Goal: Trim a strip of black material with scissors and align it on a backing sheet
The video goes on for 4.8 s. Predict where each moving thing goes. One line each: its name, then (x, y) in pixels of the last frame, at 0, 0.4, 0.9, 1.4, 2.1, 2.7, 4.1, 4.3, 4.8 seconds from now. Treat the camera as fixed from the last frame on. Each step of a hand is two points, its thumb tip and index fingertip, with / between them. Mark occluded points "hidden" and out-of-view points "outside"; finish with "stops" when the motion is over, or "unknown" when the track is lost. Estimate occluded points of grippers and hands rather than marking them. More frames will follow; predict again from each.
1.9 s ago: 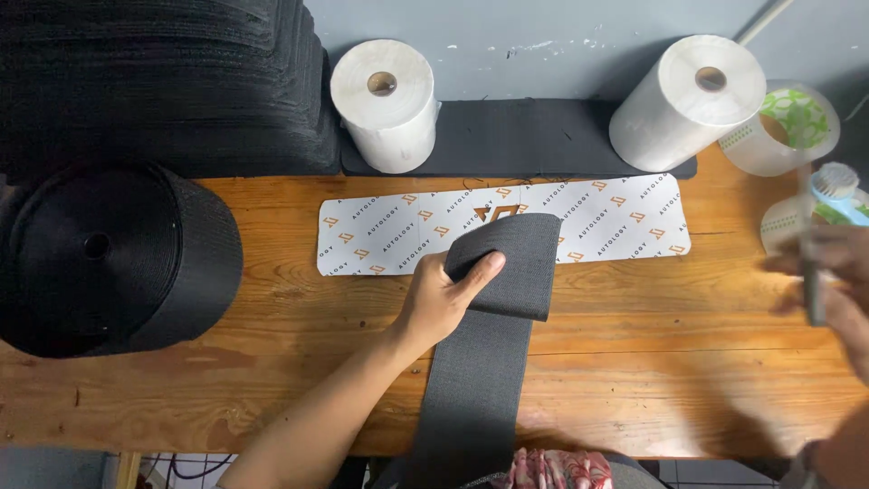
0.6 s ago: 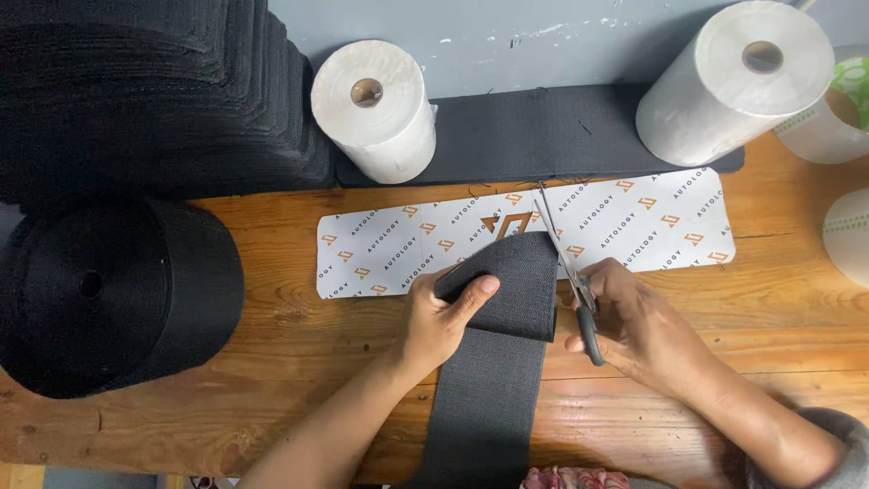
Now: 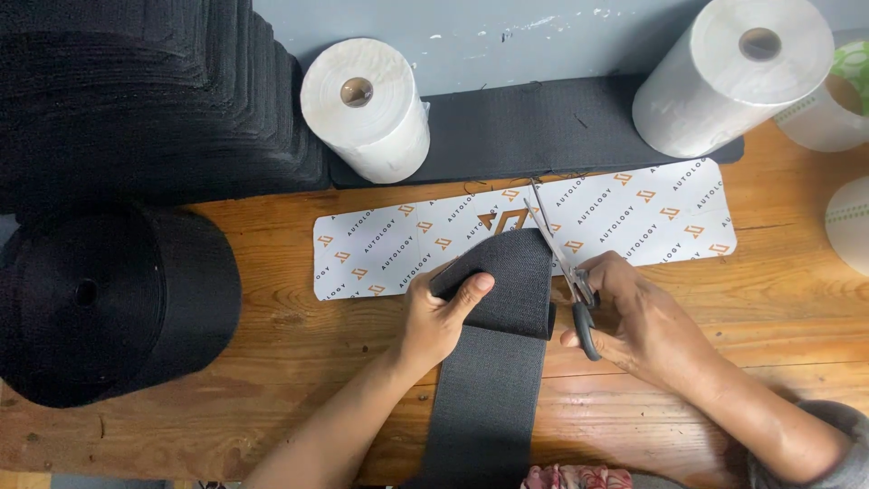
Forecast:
left hand: (490, 275)/(486, 290) (491, 273)/(489, 276) (488, 271)/(490, 275) (489, 273)/(490, 275) (493, 275)/(492, 270) (492, 274)/(491, 270) (494, 273)/(491, 281) stops

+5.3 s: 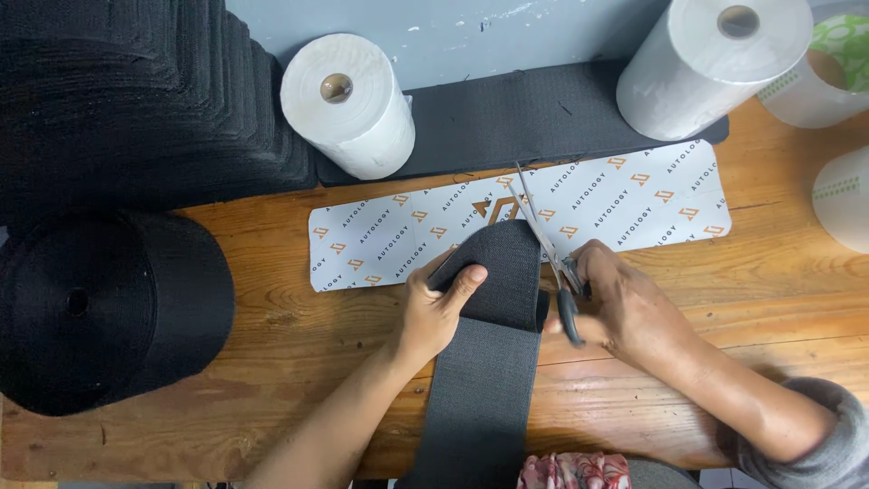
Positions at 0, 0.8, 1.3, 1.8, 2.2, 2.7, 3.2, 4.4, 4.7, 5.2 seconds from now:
black-handled scissors: (557, 265) (591, 245) (560, 263) stops
left hand: (481, 270)/(482, 270) (476, 270)/(465, 290) (476, 274)/(464, 289) (481, 276)/(475, 284) (481, 277)/(471, 288) stops
right hand: (549, 324)/(581, 289) (580, 307)/(603, 264) (559, 330)/(587, 283) (558, 332)/(584, 280) (559, 330)/(587, 279) (560, 329)/(584, 280) (559, 328)/(586, 278) (557, 327)/(583, 277) (558, 326)/(587, 279) (561, 327)/(599, 281)

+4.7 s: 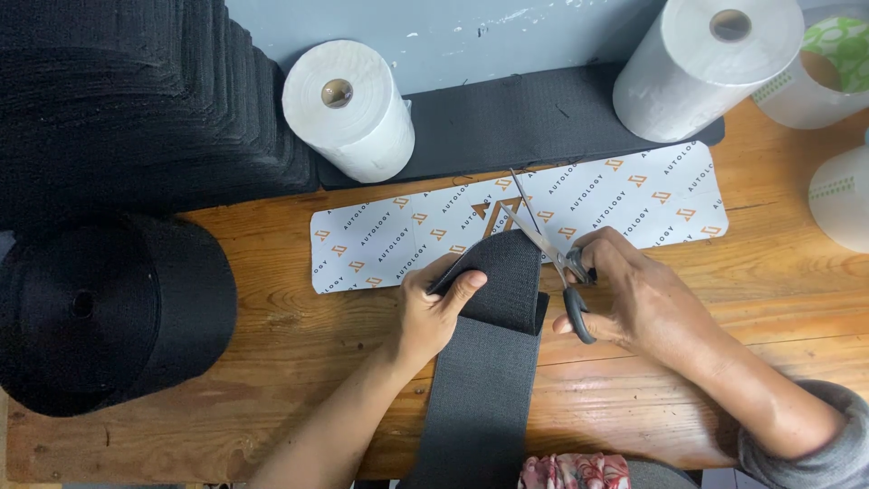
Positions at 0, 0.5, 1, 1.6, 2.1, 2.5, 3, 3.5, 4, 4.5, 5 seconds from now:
black fabric strip: (483, 356) (482, 355) (483, 355) (485, 356) (490, 400) (493, 399) (475, 469) (464, 425) (427, 410) (400, 314) (407, 261)
black-handled scissors: (558, 259) (560, 260) (562, 260) (631, 206) (629, 213) (677, 189) (589, 173) (622, 124) (680, 84) (550, 203) (614, 432)
left hand: (481, 277)/(470, 291) (480, 275)/(469, 289) (480, 274)/(461, 293) (467, 265)/(456, 290) (464, 254)/(467, 261) (459, 245)/(464, 252) (562, 361)/(557, 230) (556, 333)/(477, 160) (467, 237)/(445, 215) (378, 73)/(387, 74) (395, 87)/(401, 89)
right hand: (557, 326)/(585, 279) (560, 327)/(597, 281) (562, 317)/(601, 286) (653, 247)/(675, 226) (653, 247)/(677, 224) (656, 231)/(671, 220) (516, 236)/(512, 229) (523, 190)/(511, 164) (617, 111)/(578, 127) (527, 233)/(486, 239) outside

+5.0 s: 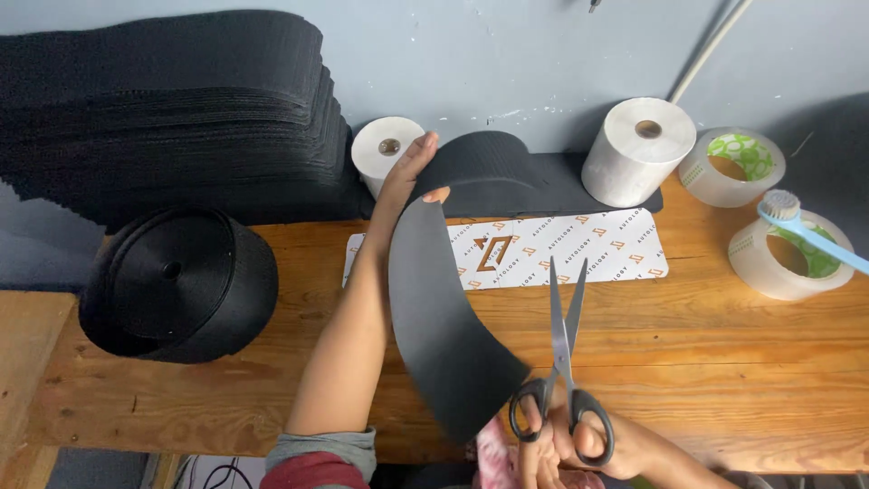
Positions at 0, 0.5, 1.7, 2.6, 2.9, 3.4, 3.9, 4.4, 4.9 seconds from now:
black fabric strip: (424, 258) (500, 233) (444, 203) (473, 263) (476, 273) (465, 262) stops
black-handled scissors: (562, 364) (694, 232) (646, 318) (586, 263) (577, 257) (548, 294) (542, 303) (533, 307) (533, 307)
left hand: (432, 139)/(435, 142) (466, 220)/(406, 163) (388, 140)/(353, 103) (489, 282)/(486, 291) (488, 285)/(498, 274) (462, 280)/(469, 284) (463, 287)/(466, 286) (470, 298)/(470, 286) (475, 294)/(476, 284)
right hand: (590, 443)/(541, 440) (659, 286)/(617, 263) (616, 367)/(598, 351) (529, 294)/(544, 272) (545, 295)/(547, 293) (536, 330)/(547, 327) (533, 338)/(550, 334) (529, 347)/(557, 331) (527, 347)/(554, 328)

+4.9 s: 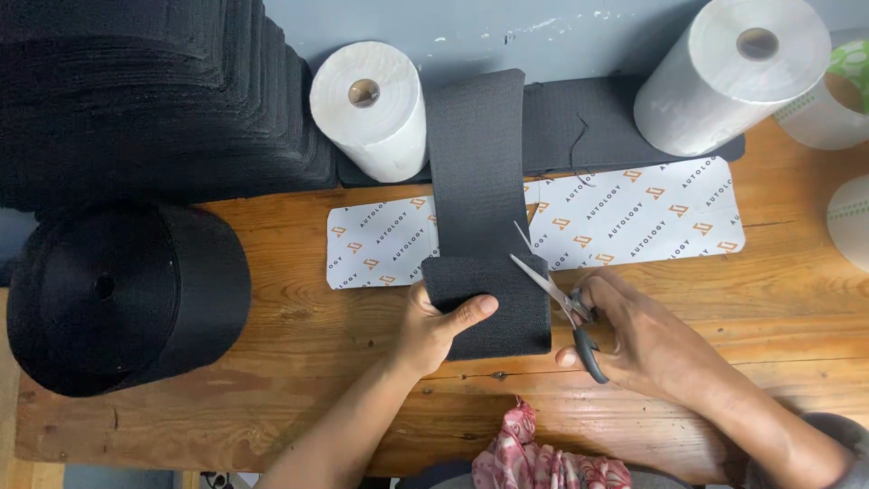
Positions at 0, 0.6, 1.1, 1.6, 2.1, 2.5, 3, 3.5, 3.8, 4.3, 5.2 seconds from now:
black fabric strip: (483, 262) (484, 265) (485, 264) (485, 264) (486, 264) (486, 265) (486, 265) (486, 262) (486, 262) (484, 270) (491, 285)
black-handled scissors: (565, 302) (562, 294) (561, 290) (561, 287) (561, 286) (561, 287) (563, 287) (637, 247) (666, 215) (692, 188) (689, 322)
left hand: (493, 300)/(494, 282) (490, 296)/(489, 276) (491, 298)/(491, 275) (492, 298)/(494, 275) (492, 300)/(493, 278) (493, 300)/(494, 278) (493, 302)/(489, 287) (490, 299)/(489, 279) (492, 299)/(493, 288) (496, 308)/(490, 292) (509, 337)/(510, 293)
right hand: (559, 358)/(591, 327) (558, 353)/(591, 329) (557, 349)/(590, 322) (557, 345)/(593, 317) (558, 345)/(591, 316) (557, 349)/(597, 320) (558, 345)/(585, 315) (609, 286)/(630, 270) (638, 259)/(666, 241) (661, 225)/(705, 214) (666, 411)/(581, 267)

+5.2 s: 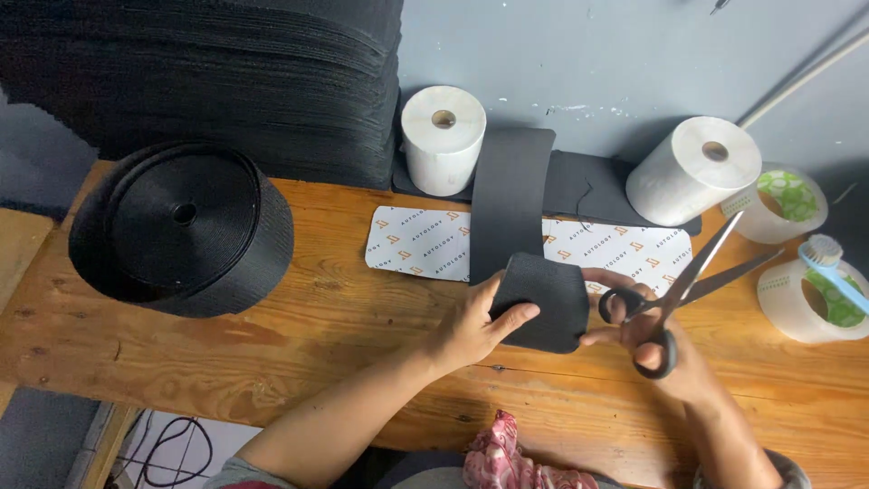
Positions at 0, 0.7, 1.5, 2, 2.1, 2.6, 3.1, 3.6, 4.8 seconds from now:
black fabric strip: (521, 269) (554, 322) (604, 406) (585, 405) (593, 431) (572, 407) (620, 381) (628, 389) (548, 295)
black-handled scissors: (668, 303) (740, 278) (754, 276) (748, 272) (732, 266) (791, 258) (822, 296) (814, 271) (621, 276)
left hand: (530, 310)/(532, 282) (466, 268)/(496, 229) (484, 282)/(515, 259) (469, 264)/(469, 255) (467, 263)/(454, 249) (496, 318)/(510, 301) (473, 298)/(499, 308) (475, 287)/(470, 276) (512, 277)/(502, 276)
right hand: (653, 350)/(587, 272) (675, 317)/(684, 295) (706, 335)/(693, 298) (689, 299)/(705, 275) (679, 299)/(694, 278) (720, 289)/(746, 260) (814, 264)/(820, 245) (757, 265)/(790, 253) (562, 310)/(576, 287)

